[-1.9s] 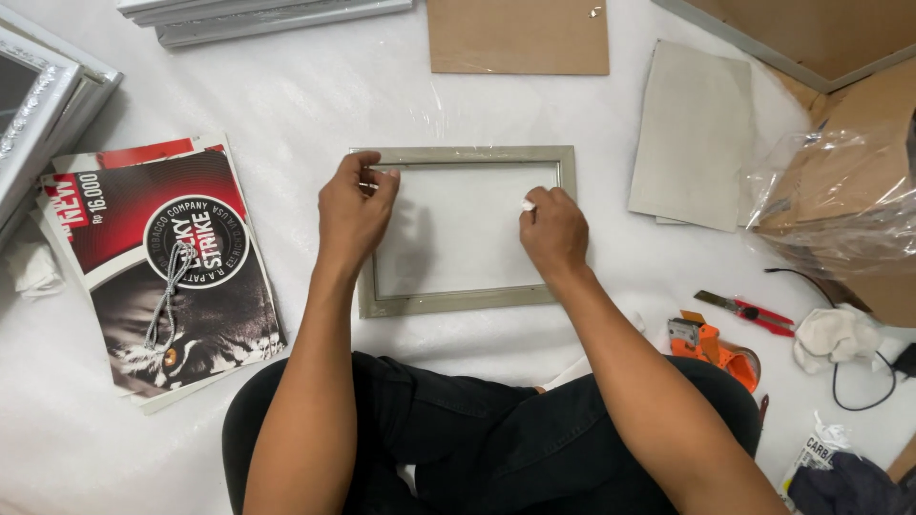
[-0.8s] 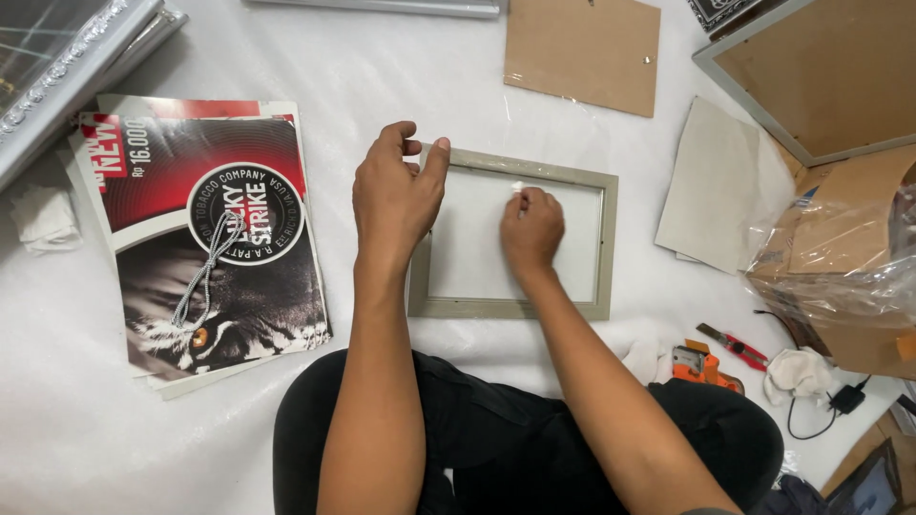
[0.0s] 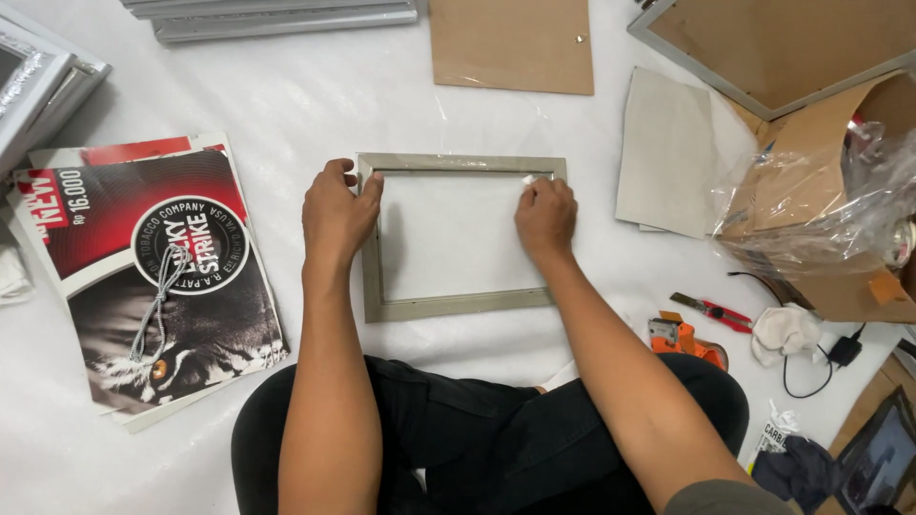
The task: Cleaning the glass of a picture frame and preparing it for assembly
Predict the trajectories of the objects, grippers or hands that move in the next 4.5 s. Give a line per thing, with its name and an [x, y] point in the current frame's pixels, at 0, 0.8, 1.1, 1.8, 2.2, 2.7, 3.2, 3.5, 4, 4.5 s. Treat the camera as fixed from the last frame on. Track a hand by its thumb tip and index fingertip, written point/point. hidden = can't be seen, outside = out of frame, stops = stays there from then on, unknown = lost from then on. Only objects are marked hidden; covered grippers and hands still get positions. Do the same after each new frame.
small white tissue: [528, 182] [495, 183] [482, 183] [447, 192] [453, 194] [548, 198] [471, 240] [416, 271] [508, 240] [517, 237]
left hand: [373, 181]/[346, 170] [381, 163]/[353, 154] [369, 173]/[340, 165] [400, 158]/[372, 151] [402, 171]/[372, 163] [410, 158]/[374, 149] [414, 159]/[380, 147] [415, 160]/[382, 148] [416, 169]/[390, 171] [423, 160]/[395, 162]
right hand: [530, 193]/[532, 198] [388, 192]/[392, 195] [484, 198]/[487, 199] [452, 205]/[451, 208] [458, 207]/[458, 210] [553, 209]/[549, 213] [432, 227]/[429, 227] [427, 275]/[419, 274] [521, 252]/[521, 255] [528, 248]/[520, 254]

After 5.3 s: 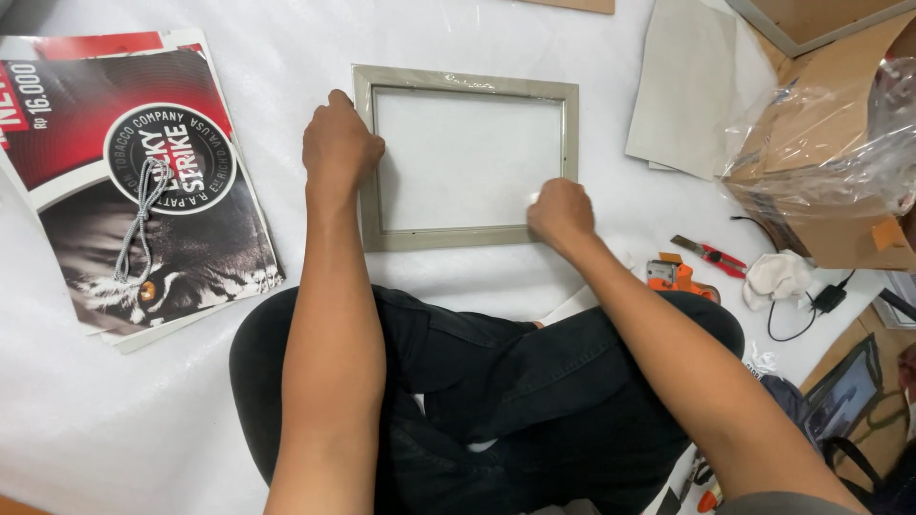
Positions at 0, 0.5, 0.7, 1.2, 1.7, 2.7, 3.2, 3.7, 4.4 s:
small white tissue: [534, 199] [448, 188] [480, 182] [552, 168] [427, 161] [491, 131] [420, 112] [540, 119] hidden
left hand: [368, 147]/[351, 118] [366, 151]/[351, 131] [366, 161]/[343, 124] [369, 162]/[346, 122] [370, 152]/[346, 120] [368, 153]/[348, 120] [368, 165]/[344, 126] [366, 166]/[344, 128] [361, 160]/[341, 127]
right hand: [548, 211]/[543, 220] [460, 203]/[449, 212] [390, 196]/[391, 197] [558, 178]/[556, 181] [430, 177]/[432, 178] [494, 142]/[495, 148] [424, 128]/[424, 130] [542, 131]/[539, 134] [387, 132]/[384, 130]

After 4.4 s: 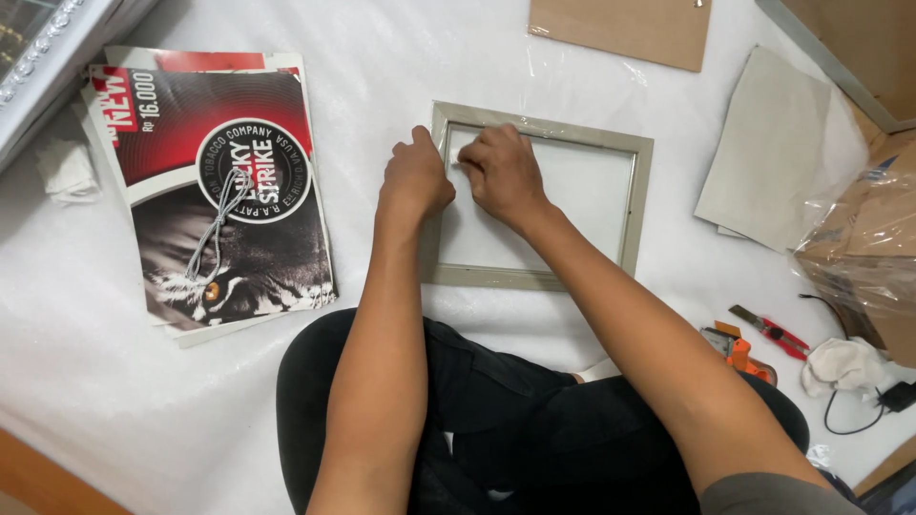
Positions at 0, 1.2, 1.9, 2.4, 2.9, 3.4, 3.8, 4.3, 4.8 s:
small white tissue: hidden [571, 222] [566, 227] [562, 223] [557, 223] [551, 234] [532, 223] [517, 231] [529, 181]
left hand: [435, 189]/[420, 153] [576, 230]/[569, 218] [568, 230]/[564, 230] [564, 219]/[553, 203] [557, 211]/[547, 203] [545, 200]/[536, 201] [534, 227]/[525, 185] [521, 283]/[511, 241] [540, 225]/[519, 183]
right hand: [465, 163]/[462, 161] [582, 226]/[575, 214] [577, 224]/[571, 207] [574, 226]/[573, 216] [578, 230]/[574, 202] [568, 237]/[566, 238] [611, 226]/[609, 209] [684, 218]/[673, 195] [724, 201]/[716, 186]

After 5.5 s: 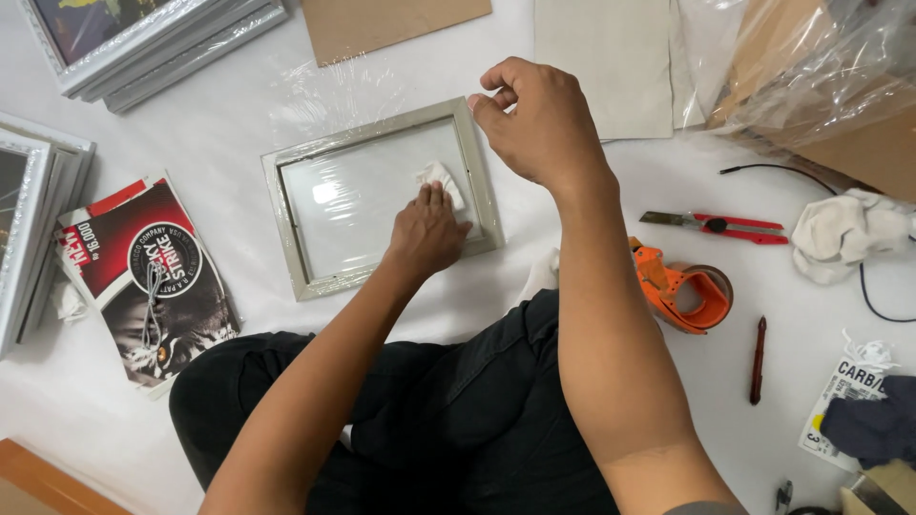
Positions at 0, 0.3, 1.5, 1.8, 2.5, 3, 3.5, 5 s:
small white tissue: [441, 186] [451, 213] [471, 228] [468, 191] [452, 145] [467, 233] hidden [429, 180]
left hand: [468, 222]/[440, 192] [440, 216]/[442, 200] [463, 232]/[463, 224] [460, 191]/[462, 192] [446, 145]/[447, 149] [457, 230]/[461, 229] [439, 170]/[440, 173] [422, 179]/[424, 177]
right hand: [479, 102]/[489, 91] [470, 107]/[484, 93] [460, 115]/[473, 99] [465, 117]/[476, 102] [464, 118]/[472, 101] [464, 139]/[475, 121] [462, 145]/[473, 122] [460, 151]/[474, 127]

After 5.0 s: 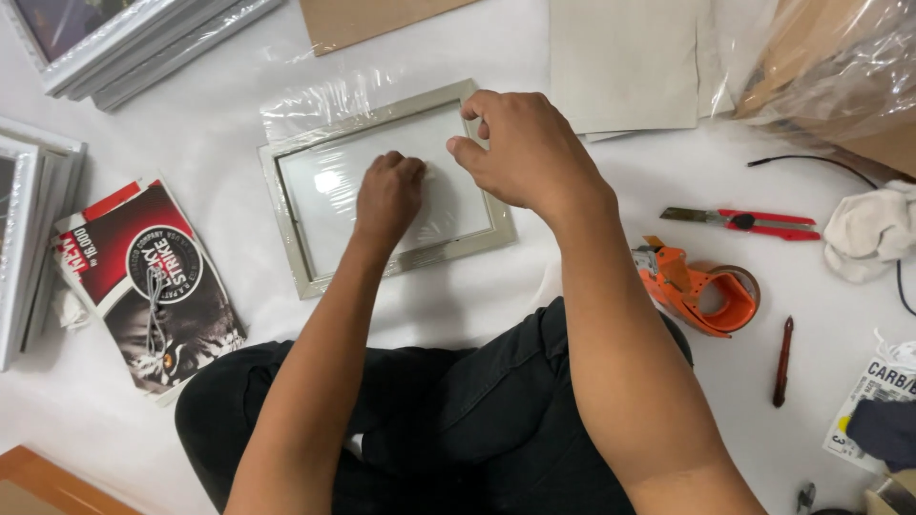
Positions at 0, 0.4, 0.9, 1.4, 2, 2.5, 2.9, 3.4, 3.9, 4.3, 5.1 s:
small white tissue: [425, 172] [410, 130] [428, 242] [429, 229] [403, 138] [410, 255] [409, 225] [385, 154] [403, 260] [396, 228] [378, 199]
left hand: [418, 171]/[420, 169] [396, 130]/[402, 130] [422, 237]/[423, 235] [420, 230]/[421, 230] [393, 144]/[394, 144] [404, 252]/[406, 251] [399, 227]/[401, 229] [374, 158]/[375, 158] [394, 258]/[396, 260] [387, 228]/[390, 230] [367, 203]/[371, 204]
right hand: [459, 148]/[473, 118] [456, 144]/[469, 118] [451, 167]/[462, 141] [459, 181]/[465, 149] [454, 174]/[458, 144] [443, 187]/[456, 155] [450, 193]/[457, 162] [447, 189]/[450, 157] [441, 204]/[449, 172] [442, 207]/[447, 176] [438, 201]/[442, 170]

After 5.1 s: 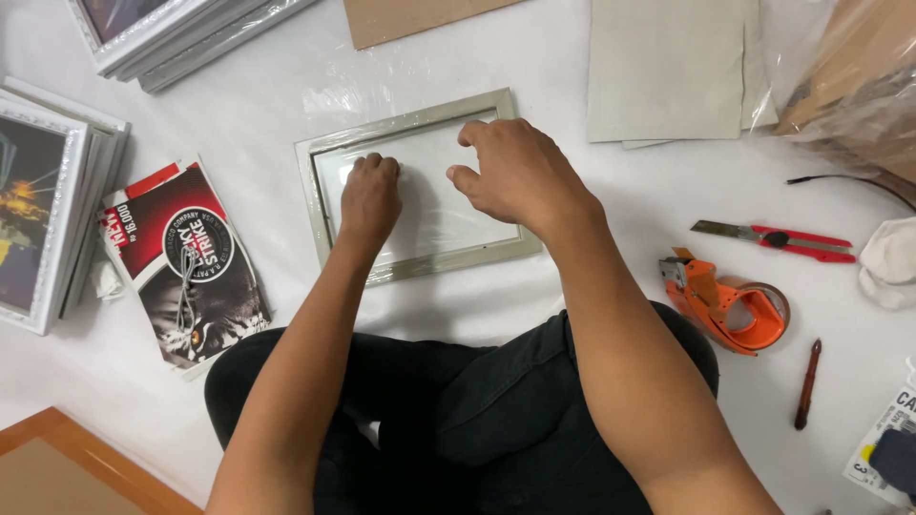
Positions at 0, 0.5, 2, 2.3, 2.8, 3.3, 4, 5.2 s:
small white tissue: [399, 173] [408, 249] [402, 253] [389, 181] [381, 149] [390, 252] [366, 147] hidden
left hand: [388, 177]/[392, 178] [396, 248]/[400, 251] [388, 256]/[393, 256] [373, 185]/[379, 184] [366, 153]/[372, 152] [377, 254]/[383, 258] [349, 153]/[354, 152] [347, 234]/[349, 230]
right hand: [466, 172]/[470, 142] [460, 188]/[467, 156] [458, 203]/[463, 170] [458, 189]/[462, 160] [452, 183]/[456, 154] [462, 194]/[466, 166] [452, 193]/[456, 165] [459, 205]/[464, 177]

